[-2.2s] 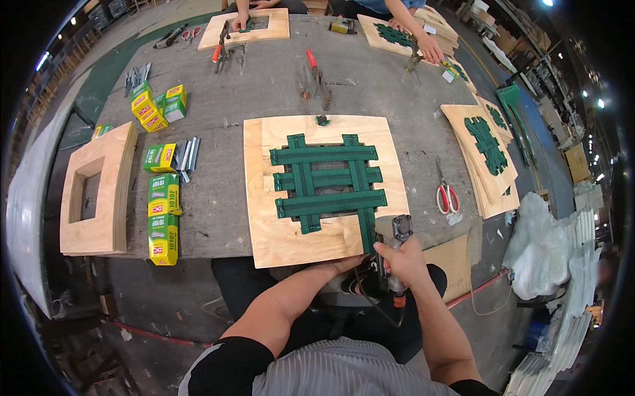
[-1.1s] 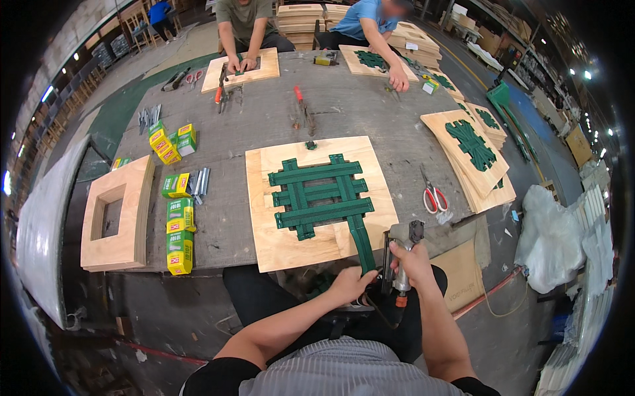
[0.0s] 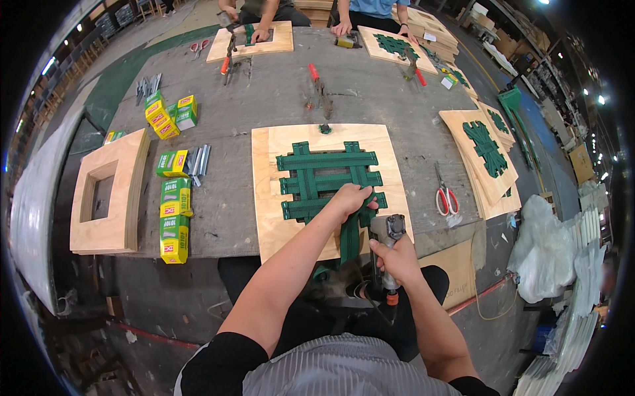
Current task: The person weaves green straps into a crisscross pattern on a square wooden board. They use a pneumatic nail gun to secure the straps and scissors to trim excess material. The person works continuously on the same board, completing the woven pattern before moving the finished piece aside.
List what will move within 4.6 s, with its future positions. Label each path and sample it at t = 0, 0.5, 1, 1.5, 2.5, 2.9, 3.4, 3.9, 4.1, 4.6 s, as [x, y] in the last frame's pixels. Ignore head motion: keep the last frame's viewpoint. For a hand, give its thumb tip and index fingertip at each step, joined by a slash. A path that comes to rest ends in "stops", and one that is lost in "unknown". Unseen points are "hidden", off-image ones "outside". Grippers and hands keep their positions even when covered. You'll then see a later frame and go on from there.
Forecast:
pneumatic nail gun: [390, 247] [390, 250] [418, 216] [411, 207] [418, 199] stops
red and white handled scissors: [444, 195] [444, 195] [444, 195] [444, 195] [442, 189] [448, 202] [418, 243] [400, 231] [399, 231] [392, 231]
long green webbing strap: [350, 236] [351, 235] [371, 223] [368, 222] [365, 225] [368, 224] [352, 239] [354, 245] [355, 245] [349, 246]
left hand: [372, 186]/[375, 198] [371, 186]/[375, 198] [373, 233]/[363, 234] [371, 233]/[364, 230] [366, 231]/[360, 230] [371, 230]/[364, 229] [359, 188]/[361, 203] [364, 197]/[365, 212] [366, 197]/[367, 212] [364, 203]/[362, 216]
right hand: [372, 243]/[377, 240] [374, 242]/[377, 238] [415, 192]/[411, 200] [400, 188]/[402, 184] [437, 198]/[446, 192] [445, 199]/[454, 186] [409, 251]/[417, 231] [398, 237]/[400, 219] [400, 236]/[400, 220] [391, 238]/[392, 219]

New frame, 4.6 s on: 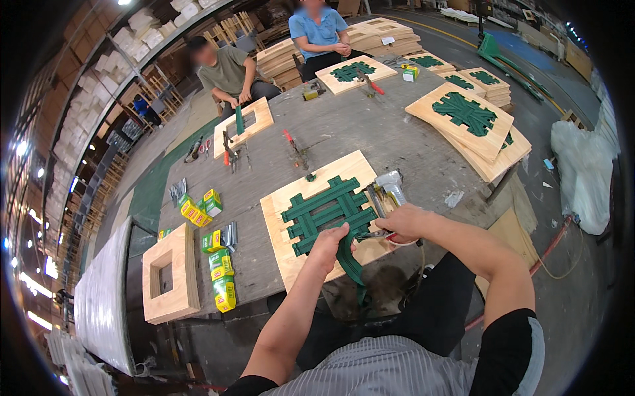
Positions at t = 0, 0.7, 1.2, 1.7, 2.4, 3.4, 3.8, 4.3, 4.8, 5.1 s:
red and white handled scissors: [385, 236] [438, 182] stops
long green webbing strap: [349, 261] [336, 268] [343, 254] [343, 248] [342, 258] [337, 235] [341, 240] [339, 240] [339, 239] [343, 235]
left hand: [347, 223]/[352, 234] [329, 258]/[331, 250] [325, 225]/[326, 224] [332, 219]/[326, 215] [325, 210]/[324, 211] [312, 189]/[313, 191] [312, 193]/[315, 197] [313, 202]/[311, 202] [313, 202]/[309, 198] [318, 211]/[312, 200]
right hand: [390, 242]/[384, 226] [439, 188]/[444, 176] [354, 283]/[356, 280] [356, 267]/[353, 258] [330, 211]/[332, 217] [340, 272]/[341, 261] [328, 195]/[328, 189] [321, 198]/[320, 193] [320, 195]/[320, 193] [323, 187]/[324, 187]

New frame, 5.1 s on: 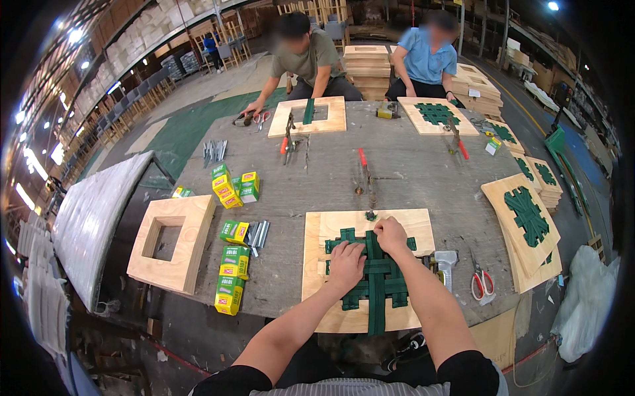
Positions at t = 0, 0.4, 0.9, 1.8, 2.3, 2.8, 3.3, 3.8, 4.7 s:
pneumatic nail gun: [443, 267] [443, 267] [443, 267] [425, 257] [392, 248] [390, 247] [384, 248] [384, 248] [427, 257]
long green webbing strap: [376, 287] [374, 291] [374, 297] [379, 297] stops
left hand: [364, 255]/[364, 242] [373, 251]/[369, 233] [371, 249]/[368, 233] [374, 246]/[374, 232] [373, 248]/[372, 233] [375, 247]/[374, 233] [369, 249]/[370, 241] stops
right hand: [376, 229]/[376, 229] [372, 230]/[373, 229] [455, 256]/[458, 257] [418, 233]/[423, 237] [377, 231]/[381, 230] [377, 232]/[380, 232] [370, 233]/[374, 234] [370, 236]/[375, 236] [424, 236]/[424, 241]

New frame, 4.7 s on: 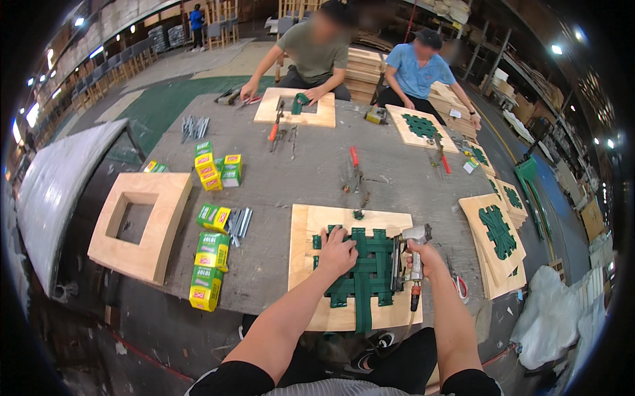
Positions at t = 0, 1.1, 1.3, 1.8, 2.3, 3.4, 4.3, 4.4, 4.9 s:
long green webbing strap: [362, 299] [349, 307] [350, 308] [355, 311] [356, 322] [352, 311] [351, 321] stops
left hand: [354, 248]/[354, 242] [342, 341]/[340, 331] [356, 330]/[356, 322] [363, 323]/[366, 328] [367, 354]/[371, 366] [348, 327]/[368, 305] [344, 327]/[367, 313] stops
right hand: [408, 239]/[406, 244] [425, 312]/[427, 305] [418, 312]/[419, 304] [395, 340]/[391, 335] [371, 310]/[354, 315] [352, 322]/[345, 329] [354, 333]/[347, 341] stops

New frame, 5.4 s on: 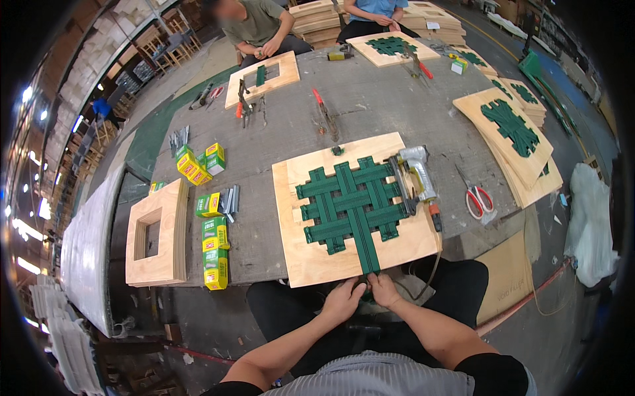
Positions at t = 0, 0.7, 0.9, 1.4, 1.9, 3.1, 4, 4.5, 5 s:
pneumatic nail gun: [416, 180] [416, 180] [416, 180] [424, 177] [414, 231] [373, 271] [402, 280] [375, 266] [361, 270]
long green webbing strap: [367, 255] [373, 248] [377, 251] [379, 249] [382, 251] [381, 243] [367, 262] [356, 257] [356, 256]
left hand: [362, 285]/[359, 275] [381, 271]/[382, 260] [384, 271]/[380, 255] [377, 265]/[382, 246] [383, 268]/[386, 252] [385, 269]/[381, 260] [369, 244]/[378, 250] [367, 208]/[374, 218] [366, 207]/[373, 216]
right hand: [367, 273]/[368, 282] [372, 274]/[374, 274] [388, 296]/[387, 283] [420, 175]/[430, 170] [411, 213]/[420, 212] [373, 268]/[376, 262] [400, 261]/[404, 258] [379, 256]/[384, 252] [372, 258]/[377, 249]

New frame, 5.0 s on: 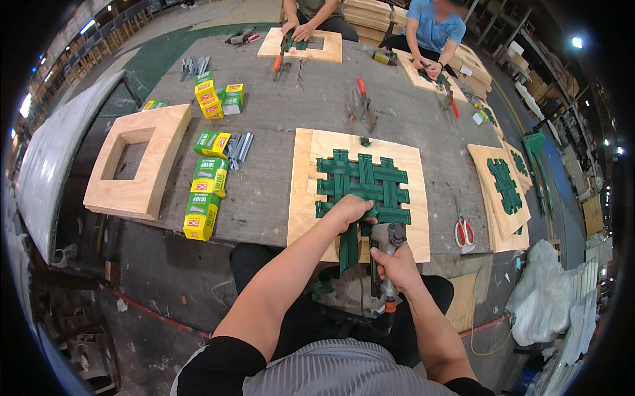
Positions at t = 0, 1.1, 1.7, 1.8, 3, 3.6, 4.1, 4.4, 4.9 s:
pneumatic nail gun: [387, 257] [434, 219] stops
red and white handled scissors: [463, 228] [463, 228] [459, 226] [460, 226] [405, 241] [398, 240] [435, 223] [465, 230] [526, 277]
long green webbing strap: [348, 246] [344, 248] [341, 249] [343, 250] [343, 253] [344, 255] [320, 236] [277, 264] [297, 270]
left hand: [373, 203]/[376, 213] [371, 200]/[367, 216] [368, 202]/[364, 219] [369, 202]/[366, 218] [365, 205]/[364, 218] [369, 211]/[369, 223] [319, 211]/[324, 216] [252, 228]/[259, 231] [269, 230]/[275, 235]
right hand: [372, 251]/[377, 244] [429, 196]/[427, 210] [450, 238]/[462, 226] [452, 238]/[463, 225] [405, 254]/[408, 234] [400, 248]/[398, 234] [428, 223]/[437, 211] [461, 233]/[468, 224] [551, 368]/[548, 370]

